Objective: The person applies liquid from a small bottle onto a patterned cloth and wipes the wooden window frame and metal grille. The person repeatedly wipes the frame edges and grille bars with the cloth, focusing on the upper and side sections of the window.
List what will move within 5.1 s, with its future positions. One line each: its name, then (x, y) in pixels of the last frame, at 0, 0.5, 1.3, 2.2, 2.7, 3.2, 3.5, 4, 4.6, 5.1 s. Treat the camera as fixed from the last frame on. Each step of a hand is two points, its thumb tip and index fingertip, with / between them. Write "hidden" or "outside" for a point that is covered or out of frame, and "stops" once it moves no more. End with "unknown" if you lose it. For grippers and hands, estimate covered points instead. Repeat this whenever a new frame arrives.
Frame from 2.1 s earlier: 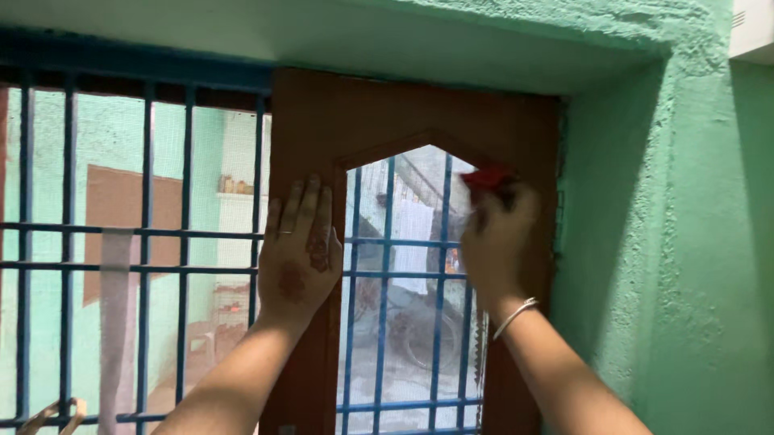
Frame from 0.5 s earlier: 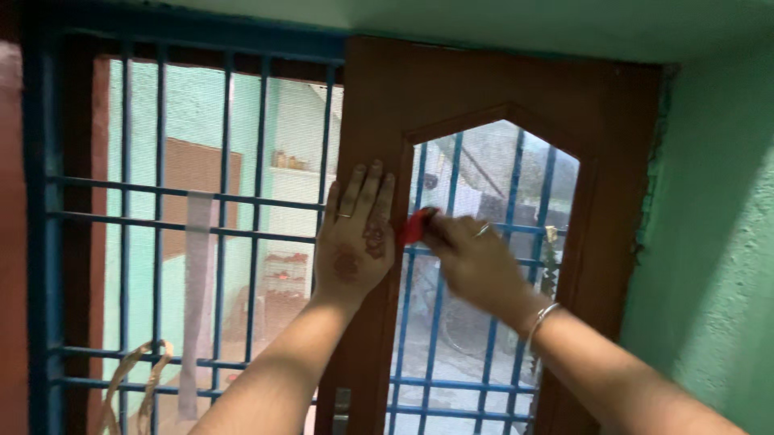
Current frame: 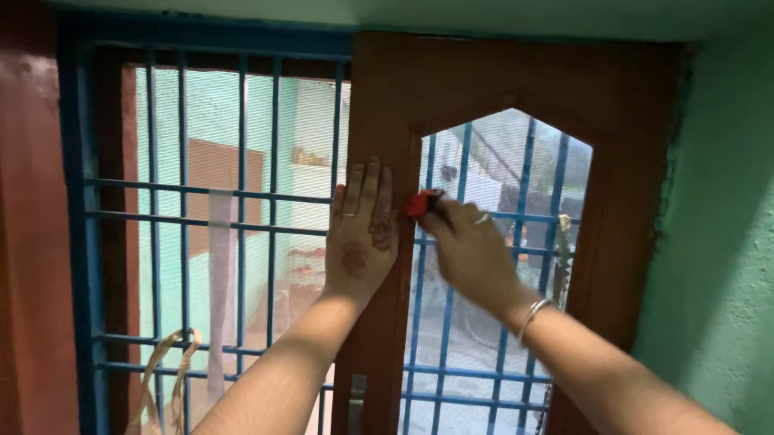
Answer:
red patterned cloth: (422, 204) (406, 224) (480, 131) (418, 211) (394, 198) (365, 208) (372, 136) (374, 108) (358, 122) (355, 233)
wooden window shutter with glass pane: (490, 278) (490, 278) (495, 273) (438, 279) (423, 282) (423, 289) (425, 287) (423, 273) (419, 287) (448, 311)
left hand: (392, 213)/(386, 168) (379, 239)/(378, 192) (384, 221)/(385, 196) (351, 231)/(347, 177) (342, 225)/(330, 183) (341, 229)/(336, 189) (338, 232)/(340, 198) (331, 237)/(341, 218) (326, 241)/(320, 203) (359, 304)/(326, 265)
right hand: (442, 231)/(424, 215) (425, 258)/(410, 235) (484, 169)/(476, 147) (398, 246)/(411, 211) (374, 243)/(393, 204) (363, 253)/(361, 206) (365, 193)/(373, 148) (360, 159)/(376, 111) (355, 174)/(352, 127) (382, 270)/(354, 236)

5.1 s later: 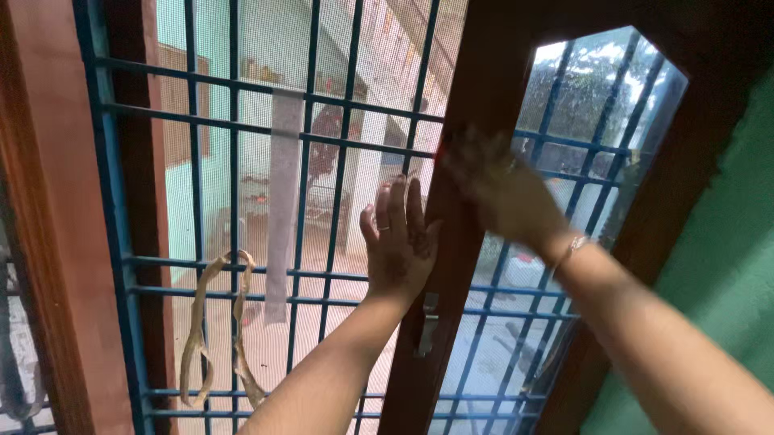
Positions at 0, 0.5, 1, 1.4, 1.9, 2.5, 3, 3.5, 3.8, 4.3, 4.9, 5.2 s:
red patterned cloth: (445, 150) (420, 210) (403, 218) (389, 225) (387, 250) (407, 305) (398, 293) (414, 311) (422, 349) (468, 320) (450, 390) (504, 330)
wooden window shutter with glass pane: (556, 224) (559, 224) (557, 225) (534, 229) (516, 240) (508, 252) (512, 275) (520, 296) (522, 298) (510, 297) (505, 306) (503, 307)
left hand: (437, 221)/(412, 182) (445, 265)/(390, 214) (426, 272)/(366, 220) (404, 313)/(366, 246) (387, 305)/(370, 271) (386, 303)/(383, 274) (380, 312)/(385, 278) (385, 320)/(395, 304) (394, 330)/(398, 307) (413, 324)/(398, 309) (426, 325)/(389, 310) (420, 329)/(385, 310)
right hand: (469, 188)/(446, 152) (453, 242)/(417, 222) (406, 272)/(409, 251) (401, 252)/(393, 240) (409, 284)/(396, 256) (396, 342)/(415, 306) (395, 325)/(405, 296) (398, 336)/(420, 313) (408, 383)/(419, 352) (445, 347)/(458, 317) (455, 403)/(449, 365) (501, 333)/(511, 305)

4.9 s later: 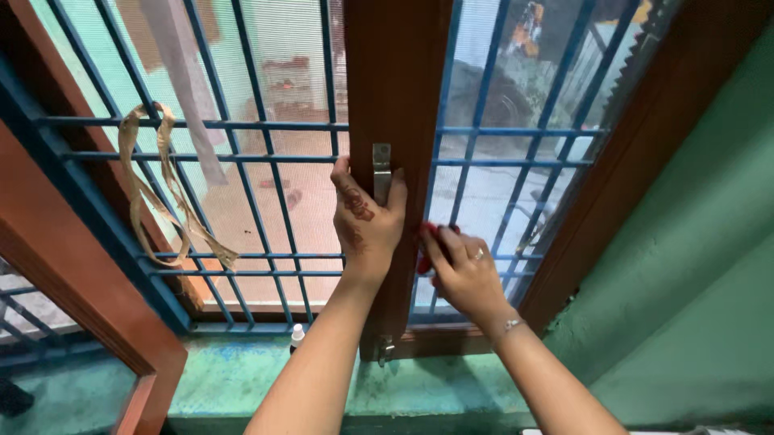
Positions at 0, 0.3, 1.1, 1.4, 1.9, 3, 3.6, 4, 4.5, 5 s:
red patterned cloth: (431, 244) (495, 175) (457, 232) (541, 130) (581, 162) (642, 102) (527, 219) hidden hidden hidden
small dark bottle with white cap: (296, 341) (296, 341) (296, 341) (296, 341) (296, 341) (296, 341) (296, 341) (298, 350) (300, 360) (290, 363)
wooden window shutter with glass pane: (508, 151) (505, 152) (507, 139) (502, 131) (505, 138) (493, 141) (509, 184) stops
left hand: (399, 176)/(351, 161) (391, 181)/(345, 161) (385, 184)/(342, 162) (382, 180)/(339, 159) (386, 179)/(341, 159) (378, 203)/(392, 175) (370, 257)/(344, 230) (316, 309)/(295, 295) (310, 354)/(293, 347) (306, 358)/(293, 367)
right hand: (438, 257)/(428, 219) (491, 179)/(505, 142) (469, 265)/(457, 236) (526, 176)/(536, 134) (566, 206)/(579, 167) (597, 144)/(647, 106) (522, 245)/(537, 203) (442, 304)/(429, 279) (417, 339)/(390, 314) (390, 343)/(361, 322)

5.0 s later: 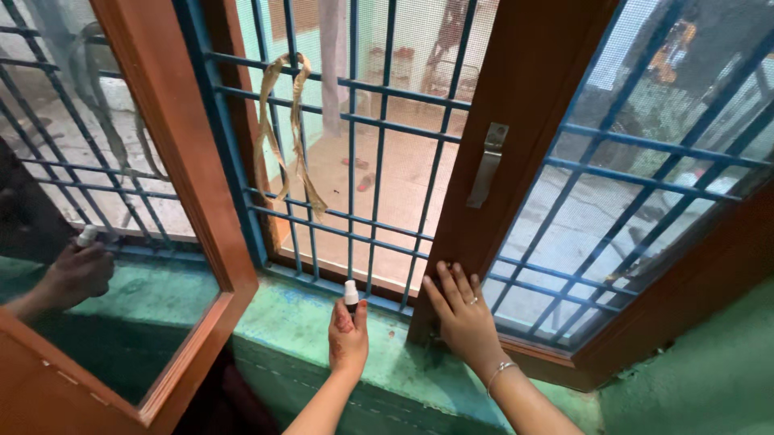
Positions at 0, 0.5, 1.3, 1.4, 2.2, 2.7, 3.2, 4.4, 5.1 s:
red patterned cloth: hidden (398, 370) (375, 367) (375, 365) (363, 349) (377, 350) (375, 350) (483, 174) (512, 187)
small dark bottle with white cap: (351, 301) (362, 303) (341, 328) (339, 329) (368, 302) (335, 276) (322, 299) (327, 294) (327, 294)
left hand: (364, 301)/(351, 307) (372, 303)/(368, 287) (383, 314)/(365, 328) (385, 312)/(368, 324) (380, 298)/(366, 298) (340, 275)/(336, 264) (332, 300)/(319, 293) (459, 144)/(475, 146) (454, 151)/(469, 143)
right hand: (448, 307)/(426, 278) (410, 343)/(403, 312) (376, 321)/(364, 313) (375, 321)/(363, 313) (366, 311)/(354, 304) (383, 309)/(370, 320) (376, 311)/(374, 315) (498, 197)/(502, 153) (518, 203)/(520, 173)

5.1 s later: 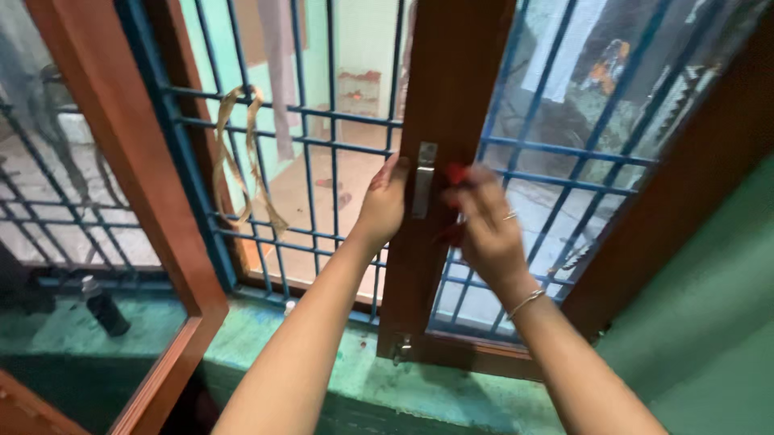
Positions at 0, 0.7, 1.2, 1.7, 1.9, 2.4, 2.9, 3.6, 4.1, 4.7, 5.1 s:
red patterned cloth: (457, 193) (646, 106) (669, 87) (668, 85) (691, 9) (676, 46) (621, 113) (539, 115) (459, 120) (520, 149) (608, 180)
wooden window shutter with glass pane: (550, 169) (543, 62) (557, 17) (557, 7) (551, 12) (558, 8) (554, 14) (567, 34) (547, 51) (601, 72) (664, 152)
left hand: (403, 162)/(418, 154) (446, 43)/outside outside outside (425, 1)/outside (433, 4)/outside outside (437, 1)/outside (395, 28)/outside (447, 87)/(418, 44) (482, 244)/(483, 157)
right hand: (464, 207)/(462, 179) (639, 135)/(667, 89) (672, 109)/(715, 54) (663, 111)/(703, 59) (680, 52)/outside (656, 65)/(712, 26) (598, 138)/(629, 106) (550, 137)/(540, 121) (464, 154)/(450, 124) (501, 189)/(507, 146) (695, 83)/(704, 23)

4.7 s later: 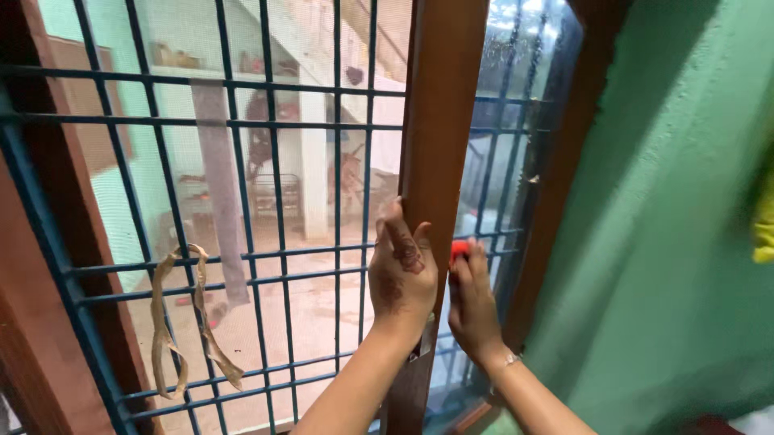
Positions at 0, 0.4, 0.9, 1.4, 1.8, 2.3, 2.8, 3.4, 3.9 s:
red patterned cloth: (461, 250) (542, 263) (715, 430) outside (730, 324) (663, 349) (621, 366) (608, 308) (571, 318)
wooden window shutter with glass pane: (490, 199) (529, 240) (653, 290) (652, 287) (643, 287) (674, 271) (663, 273) (662, 263) (677, 285)
left hand: (425, 225)/(401, 203) (499, 316)/(478, 265) outside/(613, 350) outside/(661, 384) outside/(691, 391) outside/(633, 407) (566, 416)/(558, 374) (552, 331)/(536, 264) (539, 342)/(552, 255)
right hand: (456, 279)/(454, 251) (566, 219)/(549, 190) (755, 321)/(746, 295) outside (698, 383)/(697, 330) (647, 420)/(638, 377) (617, 403)/(612, 373) (621, 349)/(619, 324) (592, 354)/(585, 318)

